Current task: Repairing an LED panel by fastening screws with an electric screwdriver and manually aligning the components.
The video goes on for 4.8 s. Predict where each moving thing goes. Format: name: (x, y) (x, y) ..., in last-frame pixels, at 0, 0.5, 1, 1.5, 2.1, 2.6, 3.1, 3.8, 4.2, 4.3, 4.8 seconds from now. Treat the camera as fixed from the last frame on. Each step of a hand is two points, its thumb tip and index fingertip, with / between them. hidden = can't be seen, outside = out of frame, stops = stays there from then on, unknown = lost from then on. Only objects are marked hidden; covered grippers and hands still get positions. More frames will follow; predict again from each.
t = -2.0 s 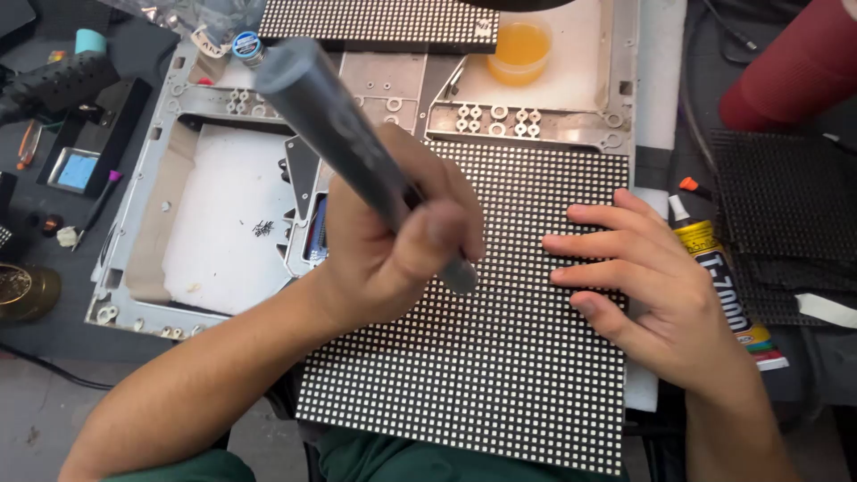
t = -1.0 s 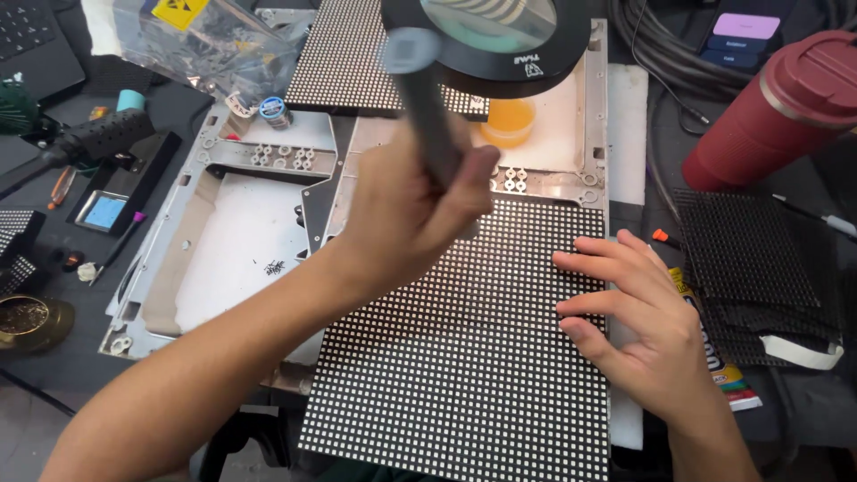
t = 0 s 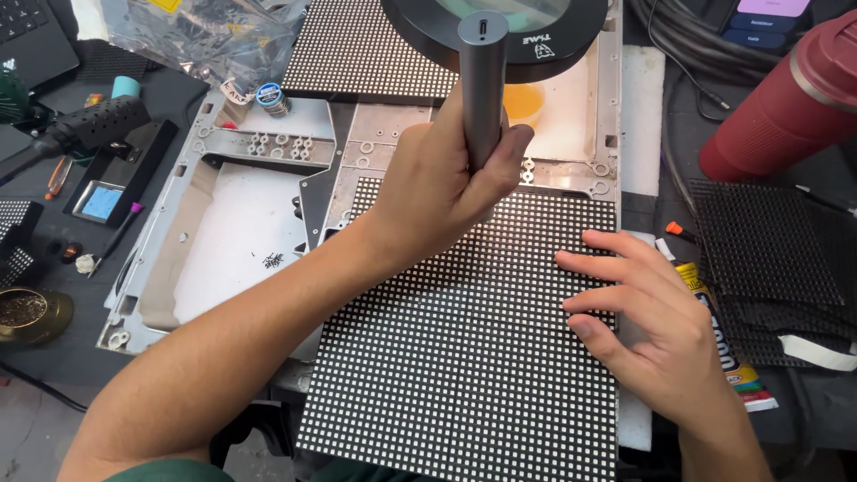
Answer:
gray pen-shaped electric screwdriver: (483, 123) (491, 137) (496, 142) (492, 135) (472, 99) (482, 70) (470, 65) (475, 68) (489, 78) (489, 78) (496, 87)
left hand: (519, 139)/(498, 135) (526, 154)/(515, 116) (530, 158)/(518, 119) (530, 151)/(507, 137) (517, 110)/(492, 107) (525, 86)/(507, 87) (514, 78)/(497, 87) (518, 84)/(497, 87) (527, 95)/(508, 71) (530, 96)/(507, 73) (533, 103)/(509, 81)

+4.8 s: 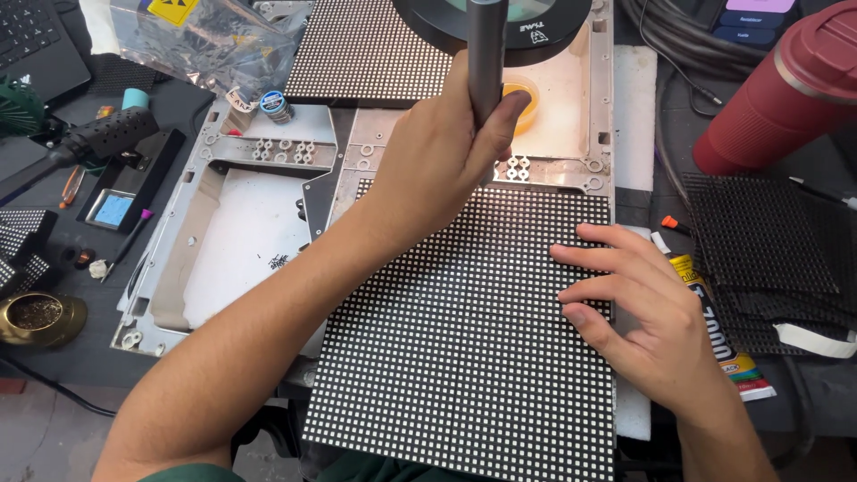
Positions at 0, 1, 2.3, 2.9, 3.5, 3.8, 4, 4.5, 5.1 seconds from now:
gray pen-shaped electric screwdriver: (485, 87) (520, 60) (546, 91) (546, 95) (529, 84) (534, 84) (540, 89) (553, 93) (553, 85)
left hand: (519, 101)/(498, 82) (568, 84)/(544, 63) (579, 105)/(546, 102) (580, 107)/(545, 101) (566, 97)/(544, 83) (569, 101)/(544, 98) (573, 101)/(547, 103) (581, 104)/(546, 117) (577, 95)/(541, 120)

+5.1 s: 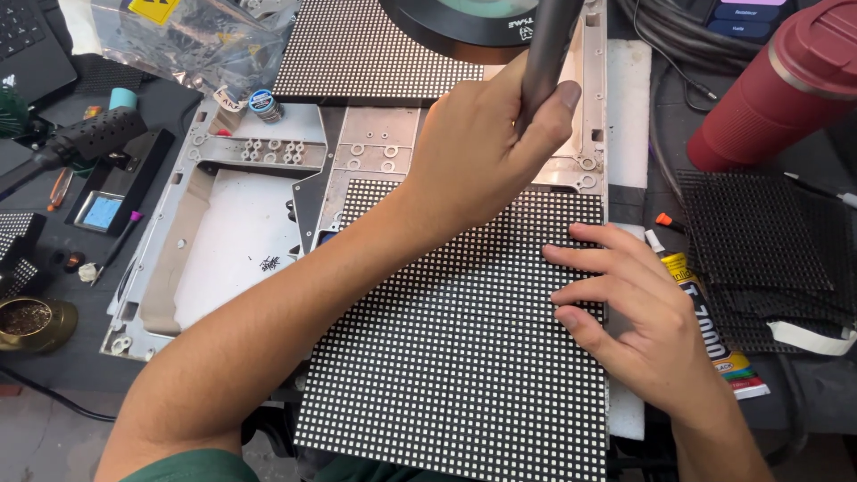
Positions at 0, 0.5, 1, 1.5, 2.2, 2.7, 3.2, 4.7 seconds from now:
gray pen-shaped electric screwdriver: (540, 83) (543, 88) (542, 90) (537, 97) (295, 21) (191, 178) (206, 206) (191, 216)
left hand: (564, 93)/(529, 119) (572, 105)/(539, 115) (570, 103)/(537, 113) (568, 109)/(530, 120) outside/(356, 61) (221, 172)/(181, 173) (234, 207)/(201, 186) (230, 229)/(244, 228)
right hand: (564, 306)/(556, 304) (562, 306)/(555, 303) (562, 306)/(555, 303) (563, 306)/(556, 304) (561, 311)/(552, 306) (554, 310)/(547, 309) (569, 278)/(558, 285) (570, 291)/(558, 292)

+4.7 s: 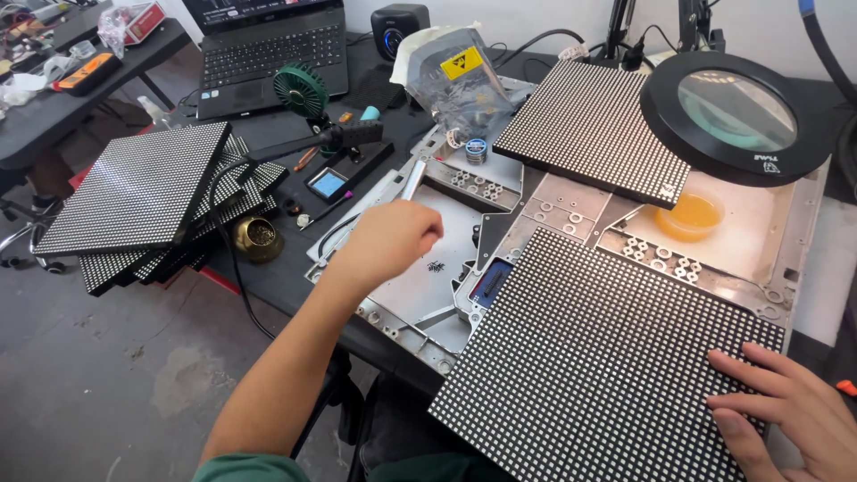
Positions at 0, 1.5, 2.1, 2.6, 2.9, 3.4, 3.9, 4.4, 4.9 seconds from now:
left hand: (426, 230)/(432, 234) (695, 317)/(678, 311) (670, 315)/(660, 318) (663, 315)/(660, 322) (653, 316)/(661, 315) (449, 242)/(447, 244) (420, 260)/(421, 267) (430, 259)/(426, 260) (435, 247)/(422, 255)
right hand: (726, 403)/(709, 400) (750, 414)/(737, 416) (744, 413)/(732, 412) (742, 413)/(731, 412) (740, 411)/(729, 410) (733, 412)/(722, 407) (726, 404)/(714, 404) stops

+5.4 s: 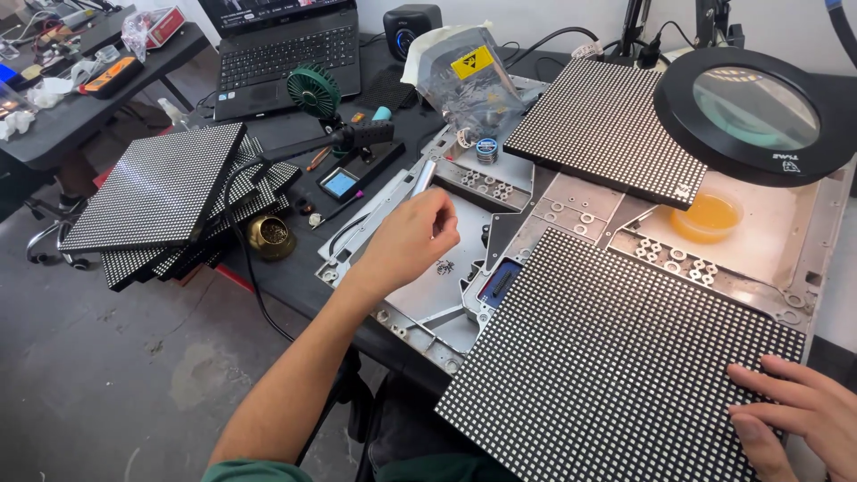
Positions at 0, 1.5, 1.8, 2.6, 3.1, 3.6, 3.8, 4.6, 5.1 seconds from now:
left hand: (451, 226)/(443, 229) (696, 307)/(719, 305) (696, 322)/(722, 317) (765, 308)/(796, 305) (755, 311)/(786, 310) (739, 313)/(786, 317) (752, 310)/(775, 318) (748, 307)/(764, 316) (577, 238)/(571, 248)
right hand: (745, 406)/(732, 408) (739, 405)/(729, 409) (759, 421)/(742, 419) (766, 422)/(757, 421) (766, 421)/(754, 418) (742, 416)/(734, 415) (742, 417)/(723, 410) (742, 417)/(721, 412) (745, 430)/(729, 415)

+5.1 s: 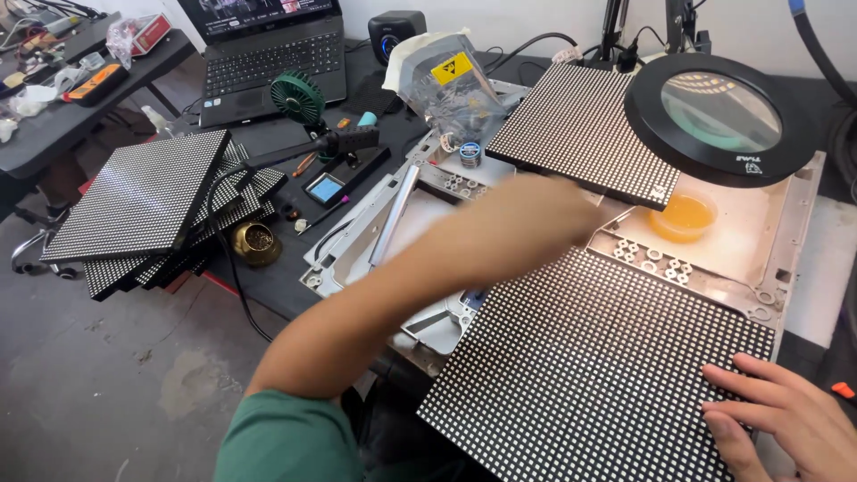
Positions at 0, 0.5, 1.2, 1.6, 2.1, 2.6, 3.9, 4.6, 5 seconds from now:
left hand: (555, 232)/(549, 243) (414, 254)/(417, 258) (410, 253)/(410, 256) (433, 247)/(431, 241) (590, 294)/(594, 272) (735, 316)/(752, 294) (764, 327)/(755, 318) (762, 329)/(772, 326) (755, 326)/(757, 324)
right hand: (722, 418)/(706, 404) (720, 399)/(707, 403) (721, 398)/(709, 400) (720, 395)/(708, 397) (723, 409)/(703, 398) (716, 402)/(697, 401) (739, 413)/(733, 412) (743, 415)/(737, 411) (747, 418)/(741, 413)

